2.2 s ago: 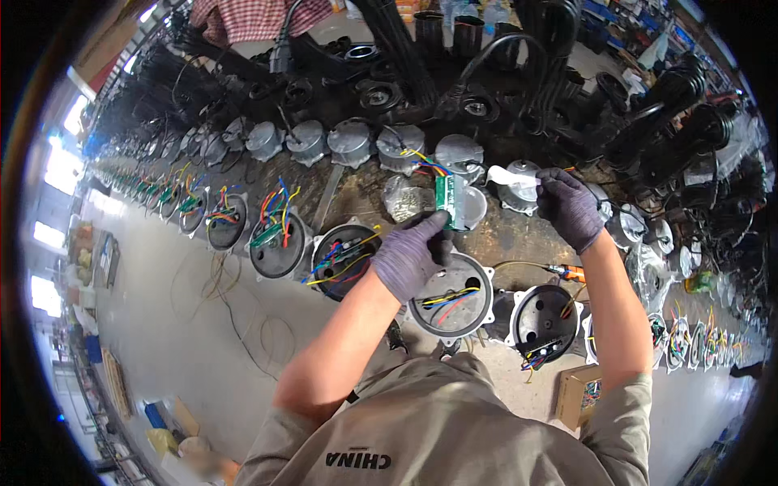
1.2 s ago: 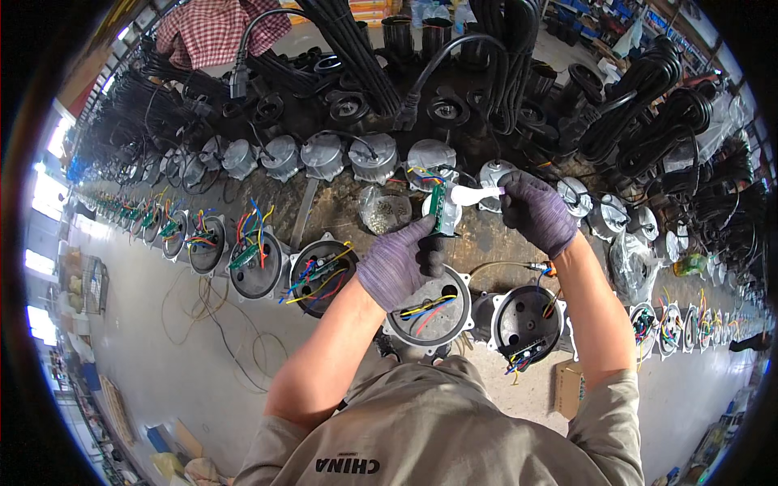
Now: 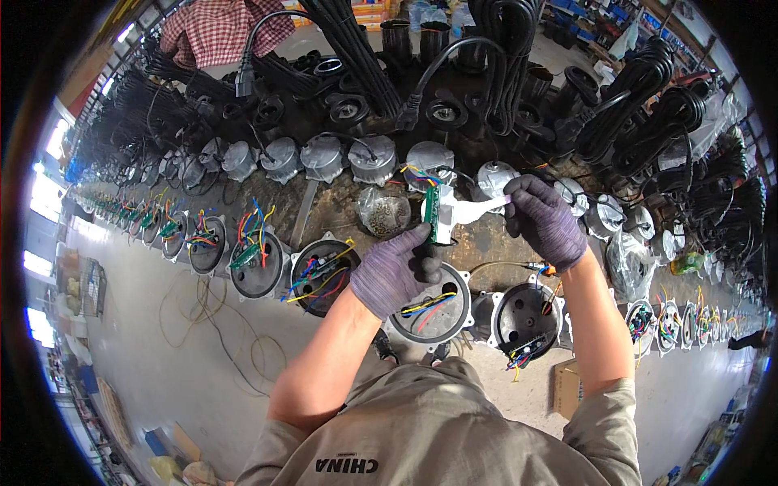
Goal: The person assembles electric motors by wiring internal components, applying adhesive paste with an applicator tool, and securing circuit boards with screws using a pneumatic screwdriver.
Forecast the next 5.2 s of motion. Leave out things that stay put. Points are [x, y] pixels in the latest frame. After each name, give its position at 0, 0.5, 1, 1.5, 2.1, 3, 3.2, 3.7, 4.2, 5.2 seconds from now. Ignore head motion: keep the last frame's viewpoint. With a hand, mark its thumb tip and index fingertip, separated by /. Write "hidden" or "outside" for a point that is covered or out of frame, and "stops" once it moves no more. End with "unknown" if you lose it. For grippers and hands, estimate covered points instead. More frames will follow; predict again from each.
green circuit board with colored wires: [435, 213] [431, 216] [425, 212] [415, 210] [418, 214] [424, 225] [408, 231] [414, 265] [420, 285] [427, 294]
white paste applicator: [479, 209] [473, 216] [475, 203] [460, 225] [456, 221] [473, 195] [497, 184] [472, 202] [449, 211] [451, 223]
left hand: [416, 225]/[432, 236] [415, 227]/[431, 241] [410, 226]/[423, 236] [401, 226]/[414, 237] [402, 227]/[418, 242] [400, 237]/[416, 259] [392, 241]/[404, 252] [403, 283]/[388, 266] [407, 304]/[398, 281] [403, 321]/[408, 308]
right hand: [517, 192]/[509, 191] [506, 201]/[497, 202] [519, 193]/[510, 194] [503, 210]/[497, 213] [496, 201]/[486, 203] [514, 182]/[502, 178] [536, 178]/[526, 176] [505, 200]/[506, 198] [464, 212]/[463, 204] [466, 227]/[464, 223]

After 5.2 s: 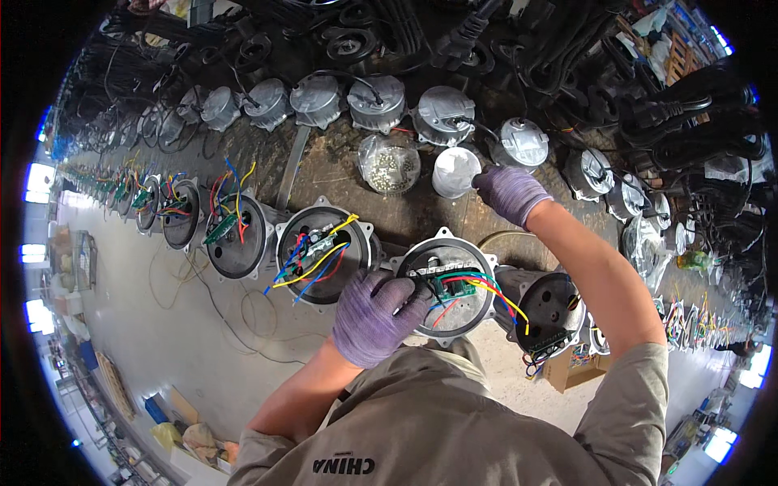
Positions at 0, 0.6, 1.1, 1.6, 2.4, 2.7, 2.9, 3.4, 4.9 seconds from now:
green circuit board with colored wires: [445, 281] [438, 275] [449, 275] [450, 274] [446, 279] [448, 285] [446, 285] [444, 279] [410, 260]
left hand: [414, 310]/[423, 298] [411, 302]/[423, 289] [423, 299]/[430, 285] [427, 299]/[434, 279] [414, 300]/[422, 289] [415, 304]/[424, 292] [418, 305]/[428, 292] [425, 307]/[453, 285] [407, 299]/[412, 281]
right hand: [485, 192]/[484, 186] [491, 302]/[496, 277] [492, 306]/[491, 285] [489, 302]/[489, 280] [481, 309]/[488, 289] [480, 310]/[489, 286] [482, 310]/[481, 292] [470, 319]/[466, 296] [398, 165]/[400, 157]

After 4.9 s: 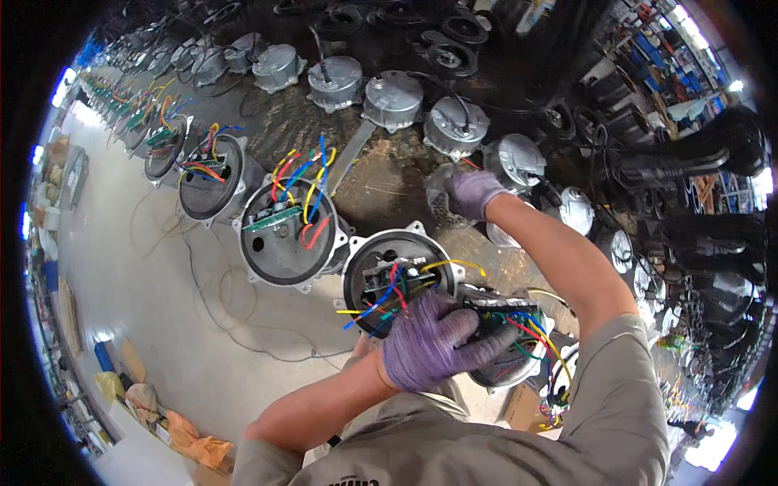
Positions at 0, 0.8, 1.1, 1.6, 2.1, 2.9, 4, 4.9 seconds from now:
green circuit board with colored wires: [496, 313] [521, 321] [532, 334] [555, 349] [563, 356] [567, 348] [530, 352] [508, 339]
small metal screw: hidden [570, 321] [566, 328] [575, 342] [571, 342] [578, 340] [556, 345] hidden
left hand: [479, 349]/[499, 336] [493, 351]/[528, 338] [506, 364]/[539, 349] [528, 378]/[563, 368] [537, 388]/[570, 376] [537, 387]/[567, 366] [508, 384]/[540, 375] [488, 370]/[522, 355]
right hand: [458, 196]/[460, 189] [583, 337]/[582, 326] [574, 346]/[573, 334] [576, 358]/[580, 347] [574, 356]/[579, 346] [582, 353]/[582, 341] [559, 354]/[566, 341] [552, 368]/[567, 350]

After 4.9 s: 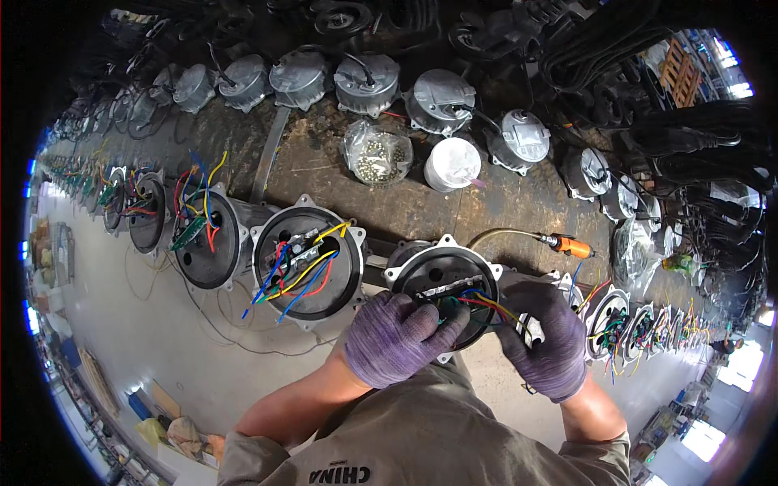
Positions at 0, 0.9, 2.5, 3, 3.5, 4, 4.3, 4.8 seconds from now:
green circuit board with colored wires: [447, 296] [438, 300] [438, 281] [438, 278] [448, 290] stops
orange pneumatic screwdriver: [571, 247] [567, 247] [660, 444] [628, 433] [611, 351] [588, 345] [581, 345] [567, 350]
left hand: [434, 334]/[466, 314] [424, 335]/[454, 313] [430, 318]/[442, 296] [427, 313]/[444, 296] [438, 329]/[463, 305] [445, 331]/[461, 309] stops
right hand: [504, 326]/[514, 302] [570, 259]/[567, 241] [658, 431]/[670, 419] [665, 432]/[670, 409] [627, 353]/[686, 314] [587, 350]/[652, 310] [580, 347]/[645, 308] [564, 358]/[624, 312]

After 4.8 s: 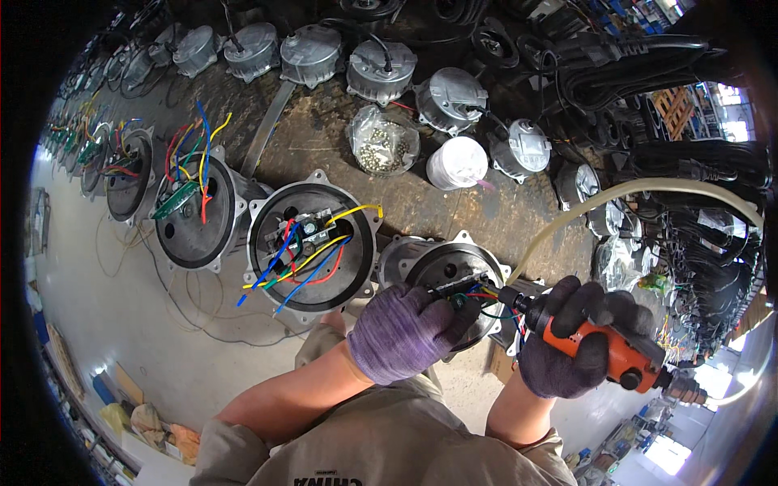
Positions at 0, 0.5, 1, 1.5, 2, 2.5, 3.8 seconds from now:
orange pneumatic screwdriver: [593, 346] [571, 366] [563, 356] [560, 348] [574, 334] [573, 305] [576, 305]
right hand: [593, 354]/[643, 312] [568, 413]/[608, 361] [564, 407]/[606, 365] [574, 394]/[610, 357] [566, 372]/[603, 317] [543, 339]/[590, 278] [555, 329]/[604, 267]

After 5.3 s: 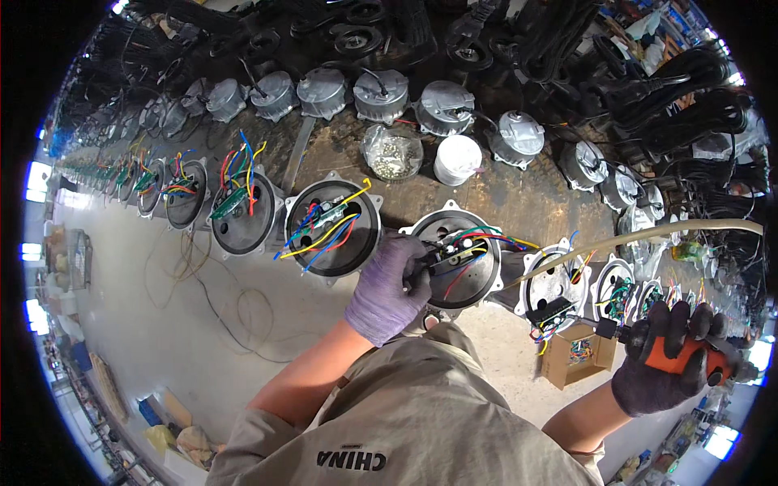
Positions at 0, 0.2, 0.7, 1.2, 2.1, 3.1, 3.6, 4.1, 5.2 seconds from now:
orange pneumatic screwdriver: [676, 354] [676, 353] [673, 356] [674, 343] [676, 329] [680, 316] [678, 324] [697, 323] [582, 207]
left hand: [420, 276]/[420, 254] [404, 277]/[407, 254] [424, 288]/[418, 265] [424, 276]/[415, 262] [420, 273]/[406, 261] [433, 297]/[417, 287] [428, 267]/[425, 258] [428, 267]/[426, 259] [415, 273]/[413, 263]
right hand: [692, 359]/[714, 316] [692, 357]/[712, 317] [689, 363]/[709, 317] [686, 348]/[712, 299] [691, 338]/[711, 290] [697, 321]/[713, 267] [694, 329]/[714, 275] [716, 318]/[729, 256] [588, 223]/[582, 207]

